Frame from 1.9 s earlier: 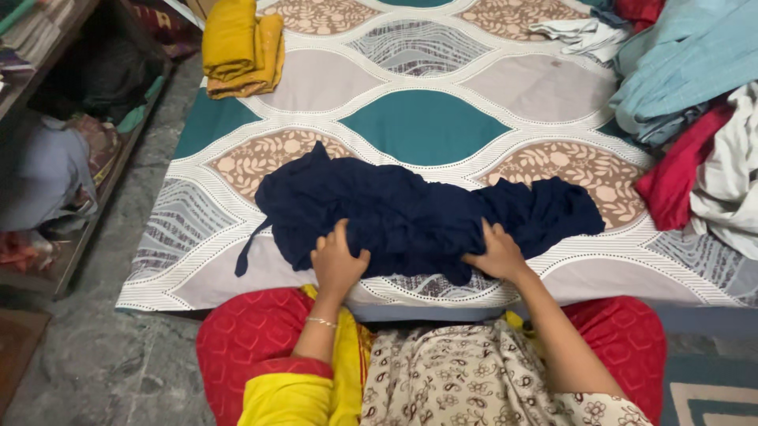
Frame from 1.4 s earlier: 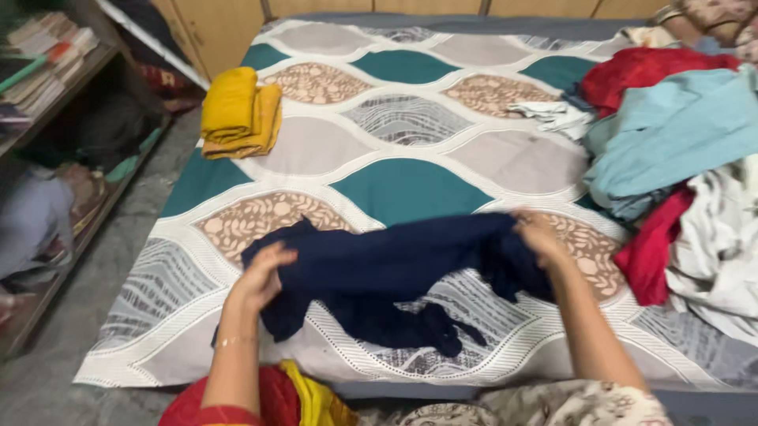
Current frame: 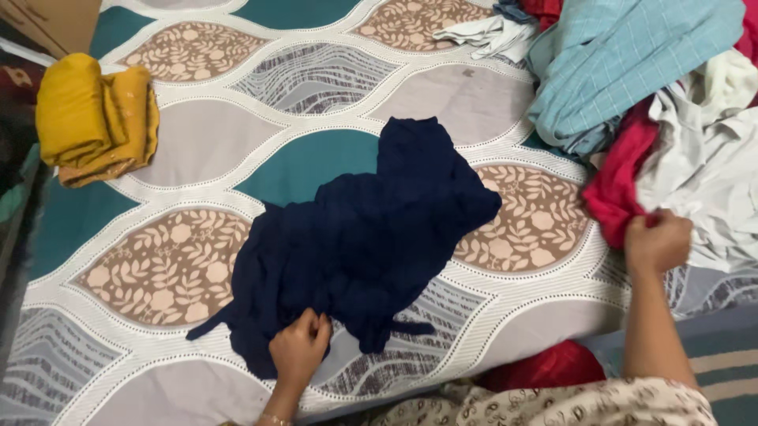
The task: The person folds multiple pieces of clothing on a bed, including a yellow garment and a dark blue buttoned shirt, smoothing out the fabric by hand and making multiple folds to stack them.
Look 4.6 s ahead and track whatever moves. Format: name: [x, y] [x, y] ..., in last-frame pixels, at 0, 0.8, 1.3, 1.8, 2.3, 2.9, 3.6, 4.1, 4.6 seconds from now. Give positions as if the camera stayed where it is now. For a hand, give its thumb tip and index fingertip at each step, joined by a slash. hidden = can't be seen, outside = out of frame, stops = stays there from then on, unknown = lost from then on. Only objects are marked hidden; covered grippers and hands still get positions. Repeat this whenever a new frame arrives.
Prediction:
dark blue buttoned shirt: [361, 243] [354, 247] [353, 248] [352, 246] [354, 248] [360, 243] [358, 242] [341, 250] [349, 267]
crimson red garment: [618, 178] [667, 26] [618, 69] stops
off-white garment: [705, 178] [727, 32] [691, 77] stops
smartphone: hidden [695, 220] [695, 220] [695, 220] [695, 220] [680, 209] [701, 223] [721, 238] [721, 238]
left hand: [325, 317]/[315, 331] [315, 317]/[310, 331] [323, 311]/[316, 322] [309, 311]/[306, 293] [290, 312]/[298, 303] [303, 308]/[306, 305] [308, 304]/[306, 302] [315, 336]/[301, 310] [198, 298]/[182, 301]
right hand: [640, 221]/[665, 215] [669, 78]/[681, 57] [477, 251]/[471, 235] [392, 301]/[375, 279] [458, 272]/[466, 256] [633, 221]/[644, 223] [608, 215]/[645, 214] [371, 267]/[379, 248] [489, 208]/[501, 211]

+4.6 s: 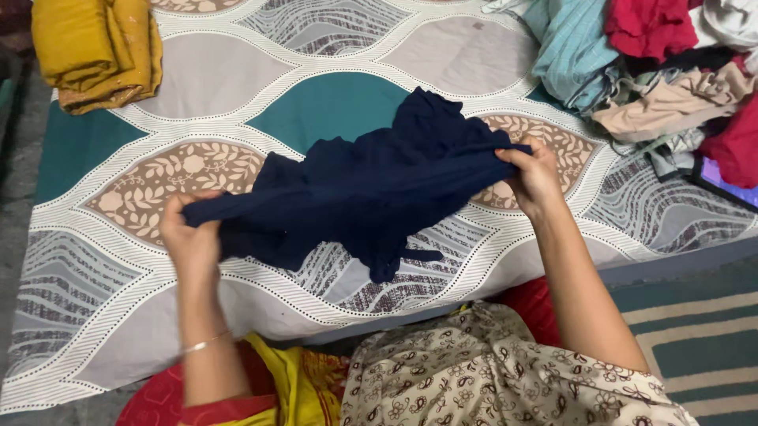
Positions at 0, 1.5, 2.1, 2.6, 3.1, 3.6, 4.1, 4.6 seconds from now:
dark blue buttoned shirt: [367, 195] [413, 199] [419, 201] [407, 207] [411, 208] [400, 217] [399, 216] [414, 215]
left hand: [220, 213]/[205, 213] [336, 269]/[346, 260] [342, 250]/[324, 263] [321, 252]/[305, 223] [325, 244]/[311, 224] [377, 209]/[380, 206] [381, 213]/[383, 209] [395, 242]/[388, 232]
right hand: [502, 151]/[514, 154] [492, 185]/[498, 175] [487, 157]/[484, 157] [490, 155]/[486, 156] [484, 156]/[462, 161] [409, 247]/[398, 187] [475, 181]/[466, 175] [364, 276]/[334, 226]

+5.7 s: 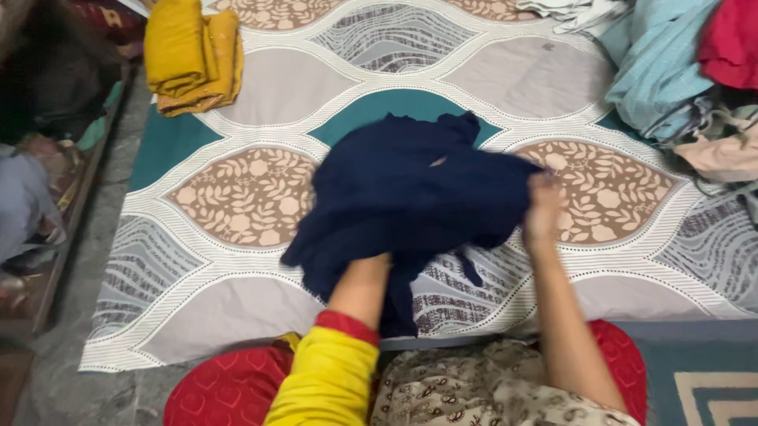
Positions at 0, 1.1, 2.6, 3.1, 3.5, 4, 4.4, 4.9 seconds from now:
dark blue buttoned shirt: [409, 201] [471, 235] [446, 247] [431, 258] [432, 256] [412, 191] [412, 209] [418, 218]
left hand: [395, 273]/[388, 259] [443, 201]/[420, 208] [355, 197]/[373, 196] [355, 243]/[367, 245] [360, 257]/[354, 247] [300, 152]/[308, 153] [330, 192]/[323, 198] [361, 257]/[364, 232]
right hand: [540, 178]/[538, 174] [391, 293]/[398, 285] [487, 294]/[500, 264] [442, 253]/[443, 235] [436, 236]/[444, 191] [480, 135]/[492, 135] [508, 180]/[516, 178] [481, 192]/[485, 180]

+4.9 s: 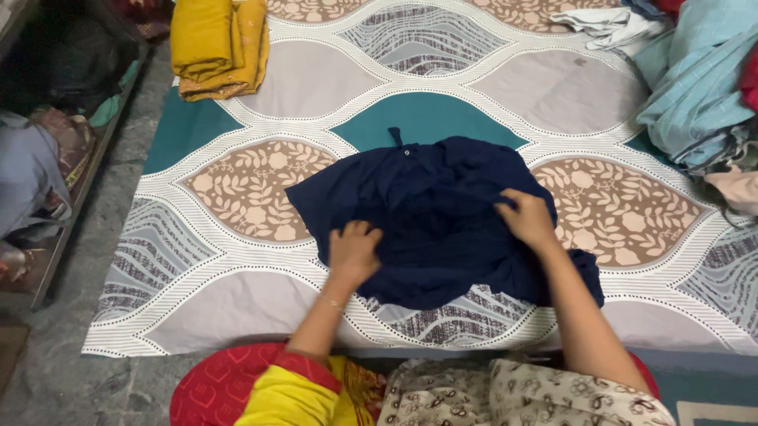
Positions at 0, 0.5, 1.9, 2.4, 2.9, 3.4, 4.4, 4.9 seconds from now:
dark blue buttoned shirt: [432, 222] [425, 219] [417, 227] [416, 238] [390, 234] [409, 237] [408, 244] [411, 251]
left hand: [371, 258]/[377, 233] [280, 207]/[281, 204] [331, 204]/[341, 194] [357, 228]/[360, 215] [423, 259]/[407, 222] [420, 283]/[430, 256] [395, 269]/[379, 263] [350, 228]/[332, 238]
right hand: [498, 201]/[503, 189] [557, 231]/[559, 225] [571, 182]/[567, 179] [566, 224]/[555, 202] [478, 232]/[486, 203] [559, 190]/[556, 188] [497, 252]/[498, 231] [555, 207]/[548, 202]

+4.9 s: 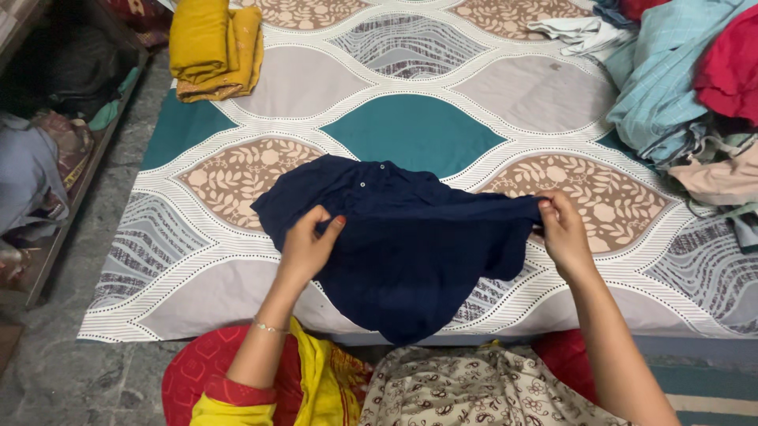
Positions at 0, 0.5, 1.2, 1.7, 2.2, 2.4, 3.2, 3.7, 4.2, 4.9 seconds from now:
dark blue buttoned shirt: [403, 243] [407, 243] [401, 238] [399, 240] [401, 228] [404, 229] [431, 48] [485, 133] [472, 157] [403, 178]
left hand: [345, 220]/[328, 229] [361, 251]/[346, 236] [364, 267]/[344, 269] [342, 238]/[348, 229] [303, 167]/[302, 152] [318, 177]/[321, 162] unknown
right hand: [538, 203]/[532, 199] [538, 180]/[530, 183] [538, 188]/[531, 189] [532, 229]/[533, 204] [541, 168]/[538, 152] [552, 158]/[544, 137] [602, 131]/[604, 105] [566, 235]/[554, 204] [553, 282]/[540, 257] [439, 275]/[445, 242]

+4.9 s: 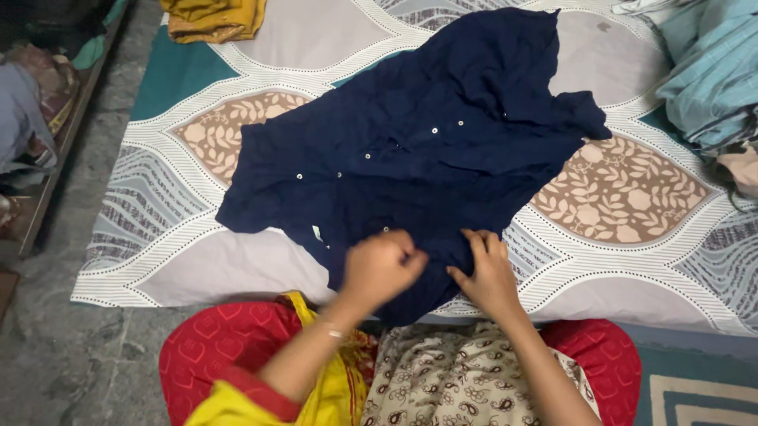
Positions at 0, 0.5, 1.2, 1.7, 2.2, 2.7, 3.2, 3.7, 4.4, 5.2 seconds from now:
dark blue buttoned shirt: [420, 160] [418, 156] [416, 163] [414, 165] [416, 167] [413, 156] [418, 166] [423, 175] [414, 167] [417, 156]
left hand: [421, 256]/[407, 252] [396, 231]/[402, 230] [433, 255]/[426, 235] [423, 250]/[427, 234] [473, 284]/[469, 275] [450, 249]/[452, 212] [414, 218]/[414, 190] [374, 190]/[372, 180] [424, 255]/[398, 243] [282, 198]/[279, 178]
right hand: [452, 269]/[462, 234] [485, 273]/[471, 267] [469, 277]/[481, 237] [442, 272]/[438, 263] [443, 217]/[443, 209] [443, 227]/[444, 215] [593, 338]/[577, 309] outside [726, 268]/[734, 266] [365, 208]/[365, 193]

